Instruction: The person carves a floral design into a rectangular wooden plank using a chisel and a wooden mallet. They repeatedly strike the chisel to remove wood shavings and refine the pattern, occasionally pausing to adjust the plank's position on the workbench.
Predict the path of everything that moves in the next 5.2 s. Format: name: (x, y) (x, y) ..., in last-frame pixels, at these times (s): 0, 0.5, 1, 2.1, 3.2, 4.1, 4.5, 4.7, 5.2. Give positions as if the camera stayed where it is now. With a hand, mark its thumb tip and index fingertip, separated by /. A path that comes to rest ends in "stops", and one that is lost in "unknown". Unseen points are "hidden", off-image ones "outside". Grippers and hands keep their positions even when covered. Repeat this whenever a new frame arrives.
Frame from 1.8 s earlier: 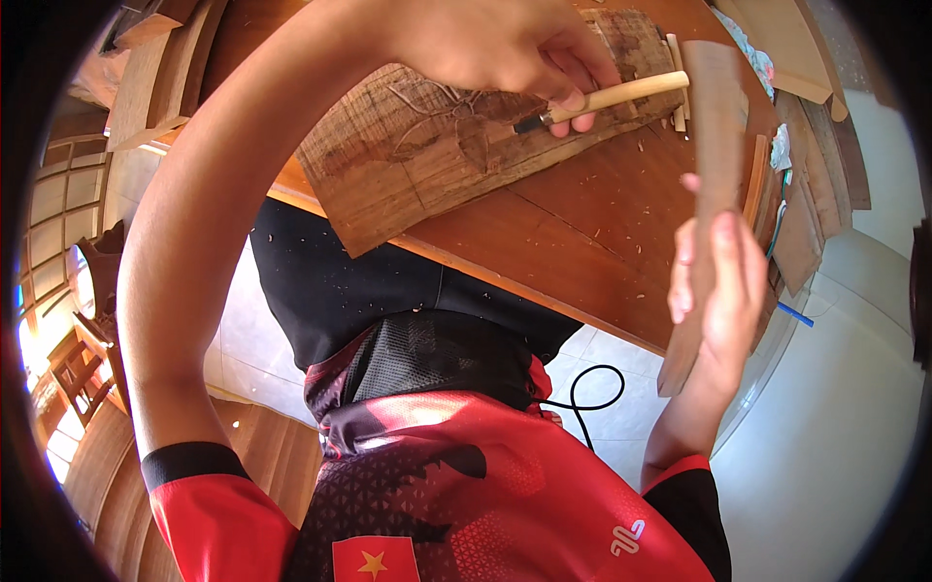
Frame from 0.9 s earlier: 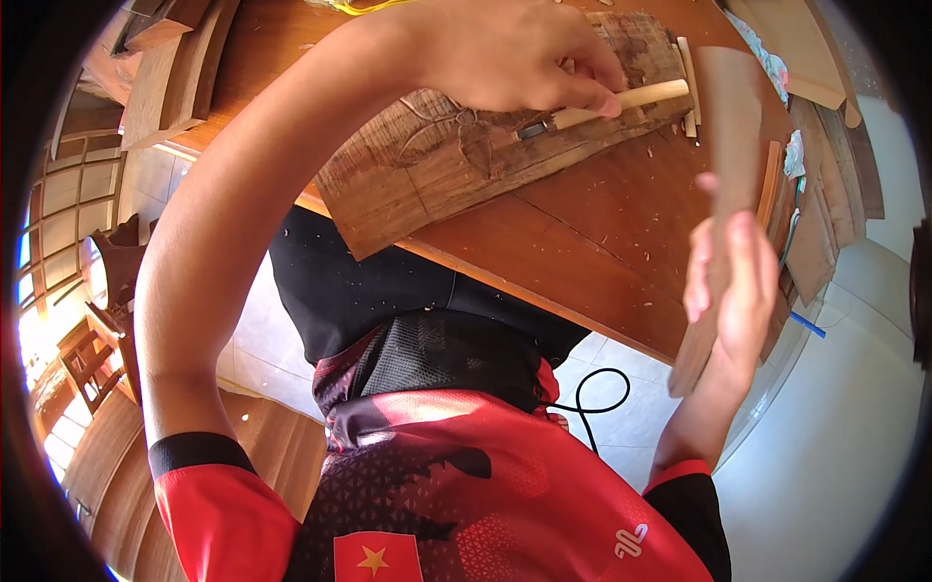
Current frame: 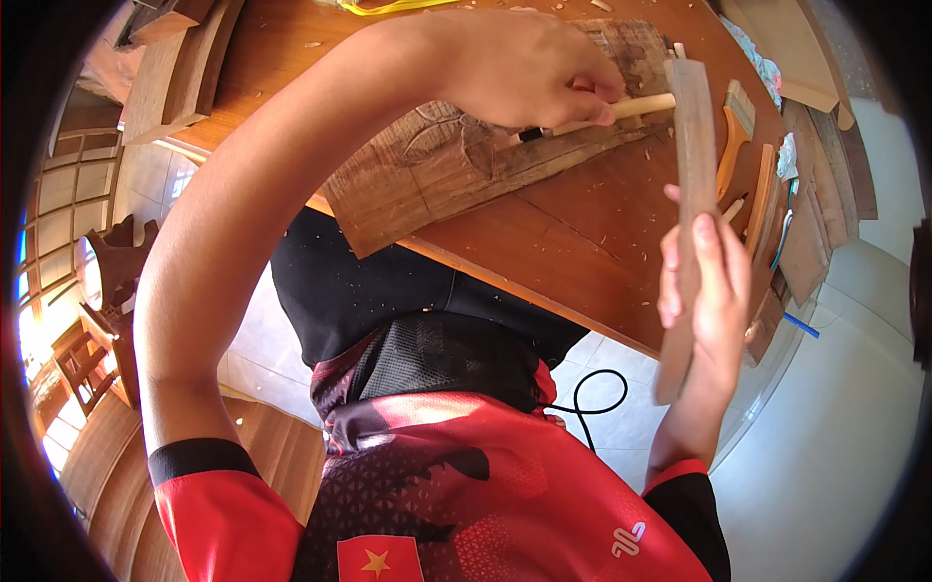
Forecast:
wooden-handled carving chisel: (590, 118) (587, 116) (584, 117) (581, 121) (499, 28) (360, 34) (369, 33) (376, 35) (472, 30)
long flat wooden mallet stick: (696, 230) (694, 231) (701, 229) (724, 241) (691, 230) (498, 134) (499, 149) (532, 152) (718, 230)
left hand: (611, 112)/(594, 108) (602, 119)/(584, 100) (599, 118)/(583, 101) (598, 116)/(578, 104) (491, 52)/(497, 67) (362, 48)/(389, 49) (369, 50)/(392, 51) (372, 50)/(395, 53) (464, 55)/(475, 50)
right hand: (730, 212)/(692, 184) (718, 215)/(679, 191) (719, 215)/(679, 192) (722, 222)/(674, 203) (704, 220)/(661, 204) (466, 156)/(519, 105) (470, 164)/(515, 113) (492, 166)/(532, 126) (719, 216)/(705, 188)

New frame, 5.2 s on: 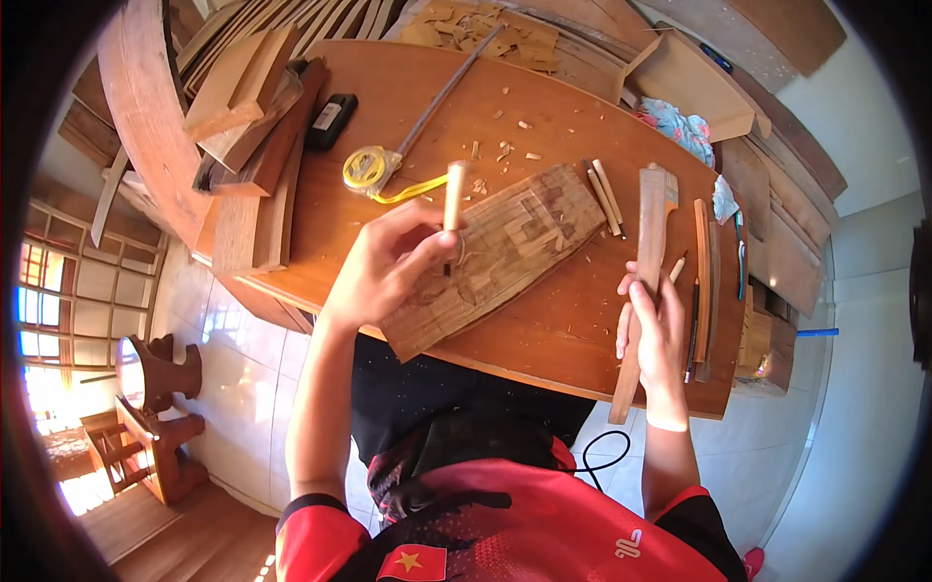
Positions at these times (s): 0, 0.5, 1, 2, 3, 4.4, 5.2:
wooden-handled carving chisel: (451, 218) (537, 238) (536, 242) (544, 251) (539, 254) (537, 265) (537, 266)
long flat wooden mallet stick: (645, 291) (626, 292) (637, 275) (654, 298) (650, 297) (625, 319) (610, 339)
left hand: (450, 237)/(456, 229) (525, 256)/(527, 245) (522, 258)/(524, 246) (530, 264)/(535, 246) (531, 263)/(535, 245) (530, 272)/(532, 258) (526, 271)/(528, 260)
right hand: (638, 281)/(631, 266) (617, 291)/(608, 271) (645, 275)/(614, 259) (656, 292)/(625, 284) (660, 287)/(628, 279) (637, 311)/(608, 306) (625, 328)/(596, 326)

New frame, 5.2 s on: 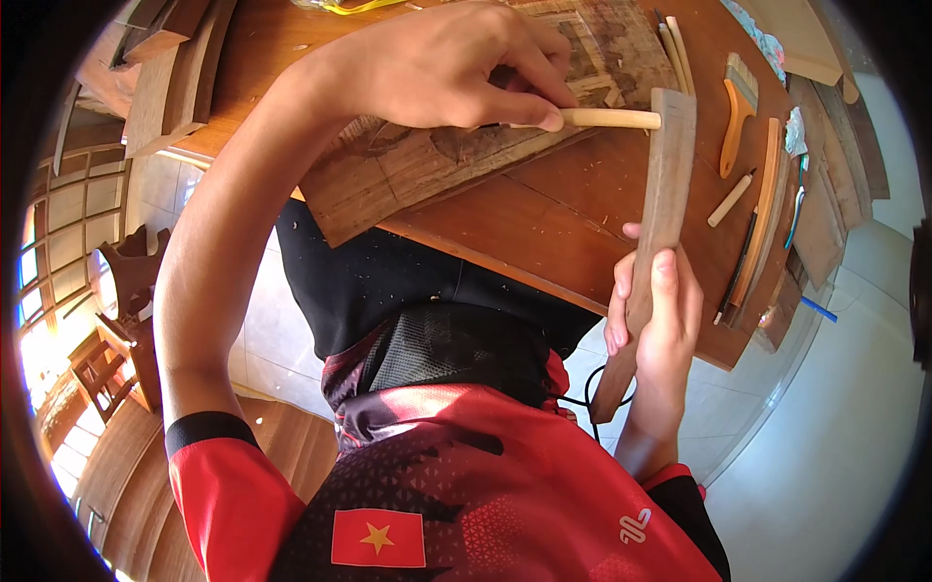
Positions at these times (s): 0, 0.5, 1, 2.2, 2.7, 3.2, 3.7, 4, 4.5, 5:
wooden-handled carving chisel: (575, 118) (571, 119) (567, 119) (569, 92) (420, 13) (348, 32) (354, 37) (354, 42) (387, 40) (526, 54)
long flat wooden mallet stick: (657, 255) (653, 262) (671, 260) (665, 245) (671, 222) (532, 101) (499, 88) (534, 106) (787, 159) (772, 187)
left hand: (558, 122)/(561, 107) (566, 126)/(576, 108) (562, 123)/(552, 113) (550, 108)/(548, 97) (411, 53)/(432, 53) (340, 30)/(371, 28) (339, 34)/(373, 36) (344, 38)/(374, 41) (385, 48)/(401, 48) (509, 79)/(515, 69)
right hand: (685, 247)/(637, 227) (688, 259)/(640, 236) (692, 256)/(641, 235) (683, 248)/(630, 238) (675, 231)/(638, 221) (481, 130)/(520, 95) (467, 136)/(502, 93) (476, 124)/(505, 92) (748, 91)/(772, 99) (734, 152)/(754, 143)

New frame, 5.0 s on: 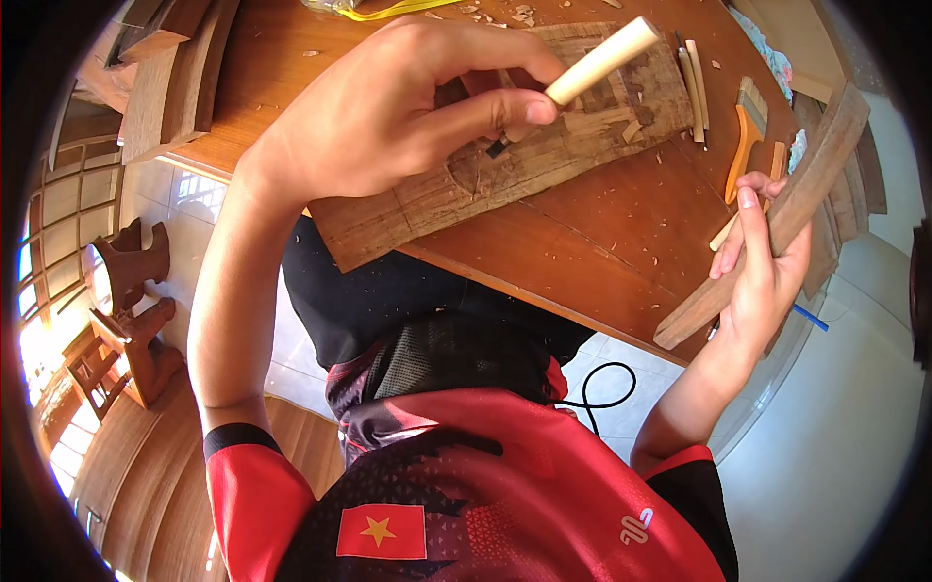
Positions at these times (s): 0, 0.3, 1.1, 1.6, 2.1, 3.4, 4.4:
wooden-handled carving chisel: (565, 87) (579, 95) (504, 71) (467, 61) (496, 71) (524, 65) (484, 56)
long flat wooden mallet stick: (779, 226) (780, 228) (777, 230) (778, 226) (766, 210) (713, 154) hidden
left hand: (549, 115)/(551, 100) (551, 122)/(554, 98) (484, 101)/(502, 80) (481, 109)/(473, 68) (499, 122)/(486, 85) (527, 112)/(500, 86) (510, 90)/(492, 78)
right hand: (747, 190)/(766, 180) (743, 200)/(764, 188) (741, 217)/(758, 191) (733, 225)/(754, 191) (713, 218)/(735, 177) (696, 137)/(692, 61) unknown

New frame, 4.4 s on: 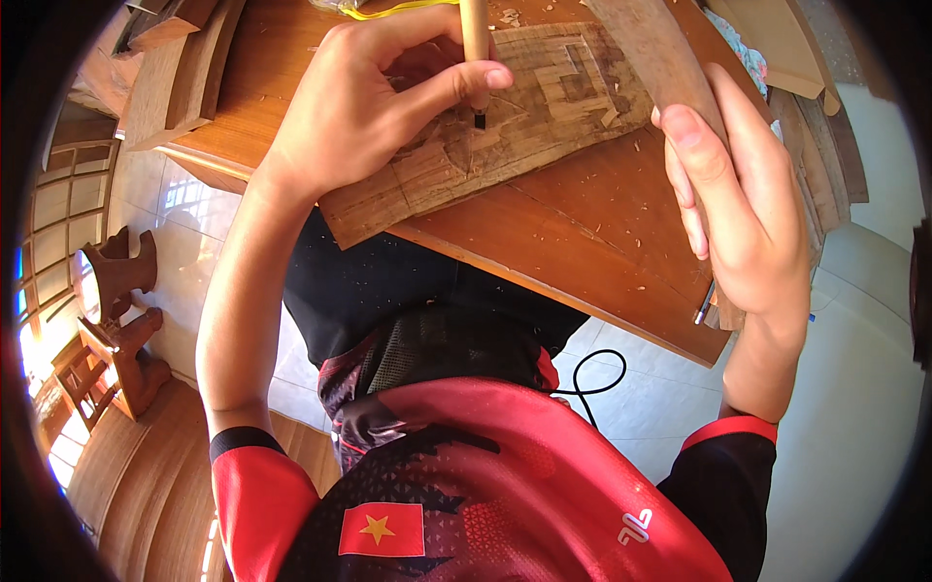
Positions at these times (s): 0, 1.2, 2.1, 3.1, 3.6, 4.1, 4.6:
wooden-handled carving chisel: (476, 51) (510, 75) (505, 51) (396, 42) (407, 47) (398, 47) (382, 61)
long flat wooden mallet stick: hidden (673, 138) (688, 131) (554, 139) (544, 134) (544, 105) (479, 111)
left hand: (499, 79)/(482, 71) (512, 101)/(492, 77) (520, 67)/(492, 57) (421, 48)/(421, 72) (424, 55)/(426, 66) (421, 51)/(413, 76) (404, 63)/(406, 82)

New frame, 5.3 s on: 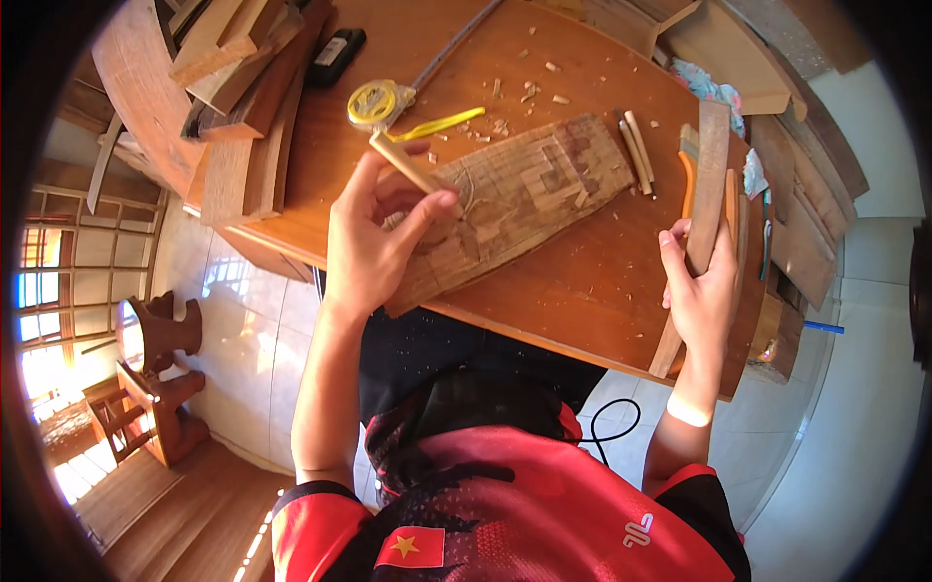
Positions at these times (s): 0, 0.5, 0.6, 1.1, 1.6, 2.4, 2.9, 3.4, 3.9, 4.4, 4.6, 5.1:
wooden-handled carving chisel: (419, 175) (491, 161) (509, 163) (507, 176) (509, 175) (514, 173) (523, 170) (525, 172) (529, 183) (438, 147) (413, 169) (400, 190)
long flat wooden mallet stick: (700, 240) (690, 239) (691, 240) (674, 231) (673, 224) (638, 198) (642, 195) (650, 198) (622, 214) (611, 213) (560, 219) (537, 225)
left hand: (446, 191)/(425, 152) (477, 184)/(494, 134) (490, 186)/(514, 143) (487, 197)/(507, 162) (489, 198)/(505, 164) (496, 193)/(512, 150) (506, 187)/(527, 143) (509, 189)/(529, 146) (515, 189)/(536, 154) (447, 159)/(442, 132) (433, 187)/(417, 162) (425, 208)/(403, 180)
right hand: (667, 231)/(682, 232) (655, 243)/(670, 240) (654, 244)/(669, 241) (635, 246)/(652, 239) (629, 251)/(651, 238) (639, 178)/(629, 209) (642, 172)/(621, 205) (649, 153)/(619, 189) (627, 172)/(600, 207) (593, 210)/(583, 210) (534, 235)/(524, 191) (514, 241)/(508, 202)

